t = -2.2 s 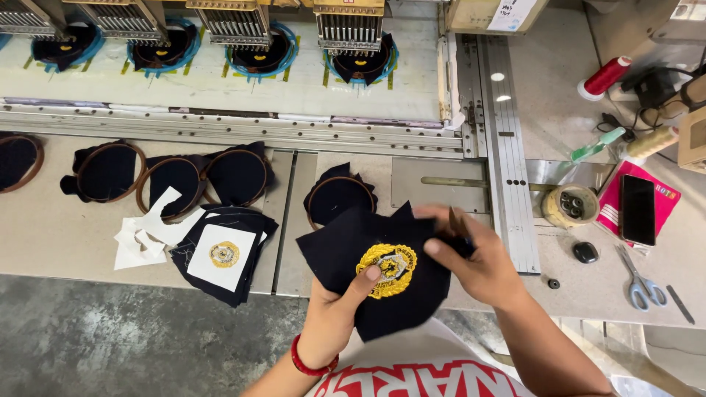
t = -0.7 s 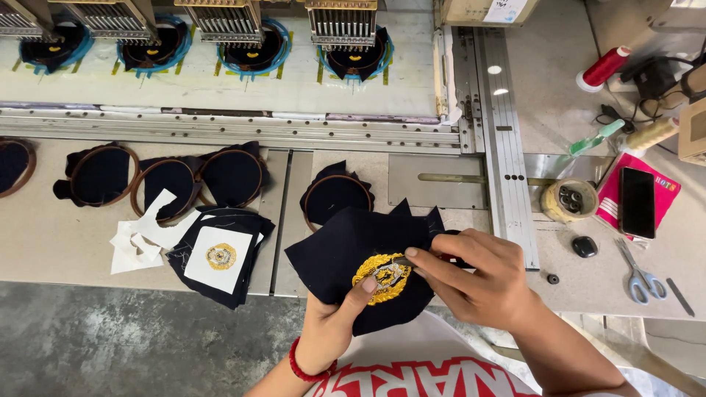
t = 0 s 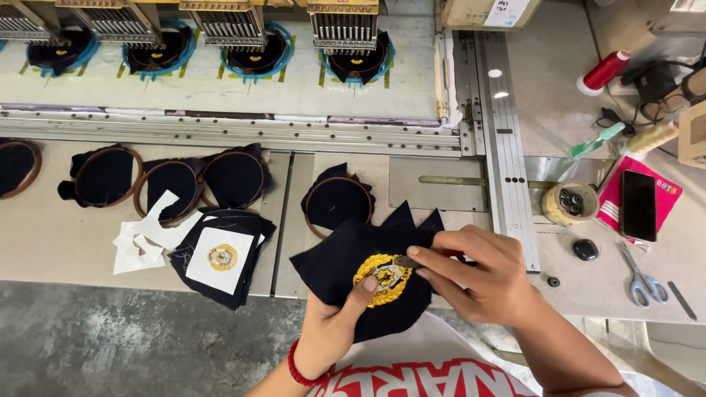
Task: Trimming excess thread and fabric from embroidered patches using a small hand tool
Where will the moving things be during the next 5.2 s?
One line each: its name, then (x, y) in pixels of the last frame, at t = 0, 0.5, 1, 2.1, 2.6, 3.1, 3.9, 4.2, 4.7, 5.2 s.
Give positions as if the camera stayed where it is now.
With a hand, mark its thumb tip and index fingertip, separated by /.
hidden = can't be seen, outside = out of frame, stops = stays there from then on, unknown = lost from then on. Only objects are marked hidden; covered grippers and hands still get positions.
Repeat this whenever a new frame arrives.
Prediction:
navy fabric patch with gold emblem: (381, 279) (384, 283) (380, 290) (365, 271) (378, 264) (370, 253) (370, 259) (366, 261) stops
small thread snips: (425, 261) (425, 268) (426, 271) (426, 269) hidden hidden (403, 258) (400, 259) (394, 259) (392, 261)
left hand: (370, 280)/(363, 236) (372, 286)/(368, 243) (369, 289)/(369, 251) (331, 275)/(337, 239) (343, 268)/(352, 235) (343, 267)/(345, 225) (359, 283)/(349, 238) (356, 285)/(345, 238) (353, 282)/(344, 242) (350, 281)/(343, 239)
right hand: (420, 263)/(413, 251) (423, 265)/(415, 258) (421, 269)/(411, 267) (420, 292)/(425, 234) unknown

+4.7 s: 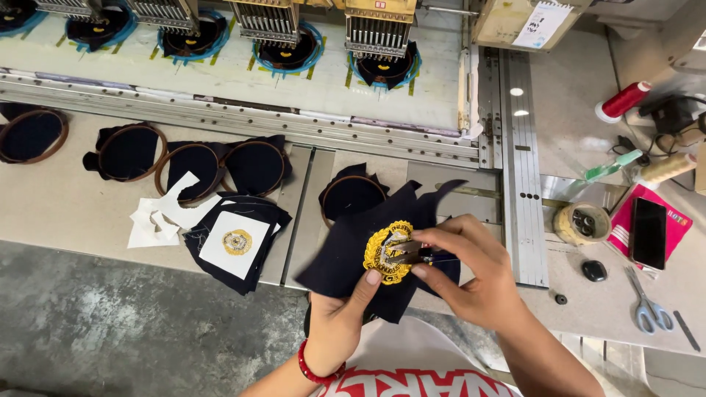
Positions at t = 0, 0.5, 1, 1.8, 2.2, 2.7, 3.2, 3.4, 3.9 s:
navy fabric patch with gold emblem: (389, 253) (385, 252) (379, 258) (376, 264) (382, 258) (394, 256) (398, 253) (394, 247) (397, 245)
small thread snips: (417, 253) (414, 255) (407, 264) (413, 260) (415, 253) (417, 258) (422, 262) (419, 271) (427, 261)
right hand: (416, 264)/(417, 236) (417, 264)/(429, 247) (410, 270)/(421, 259) (419, 268)/(435, 250) (417, 263)/(428, 244) (424, 264)/(434, 252) (429, 264)/(439, 252) (425, 274)/(437, 261) (431, 265)/(442, 252)

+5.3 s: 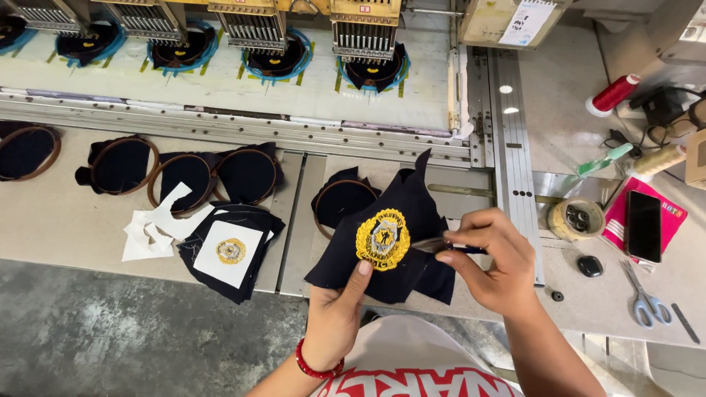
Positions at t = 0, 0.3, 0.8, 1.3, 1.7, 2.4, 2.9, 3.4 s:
navy fabric patch with gold emblem: (383, 238) (389, 223) (416, 198) (413, 250) (418, 250) (400, 262) hidden hidden
small thread snips: (439, 245) (451, 233) (465, 218) (454, 265) (453, 261) (251, 278) (141, 253) (6, 199)
left hand: (365, 262)/(359, 221) (357, 247)/(357, 212) (383, 215)/(385, 193) (379, 249)/(373, 246) (388, 258)/(380, 240) (162, 364)/(168, 359) (71, 360)/(80, 355) outside
right hand: (440, 254)/(452, 234) (440, 267)/(436, 237) (436, 222)/(440, 218) (434, 270)/(444, 274) (444, 269)/(459, 263) (243, 283)/(255, 282) (133, 258)/(142, 251) outside/(10, 199)

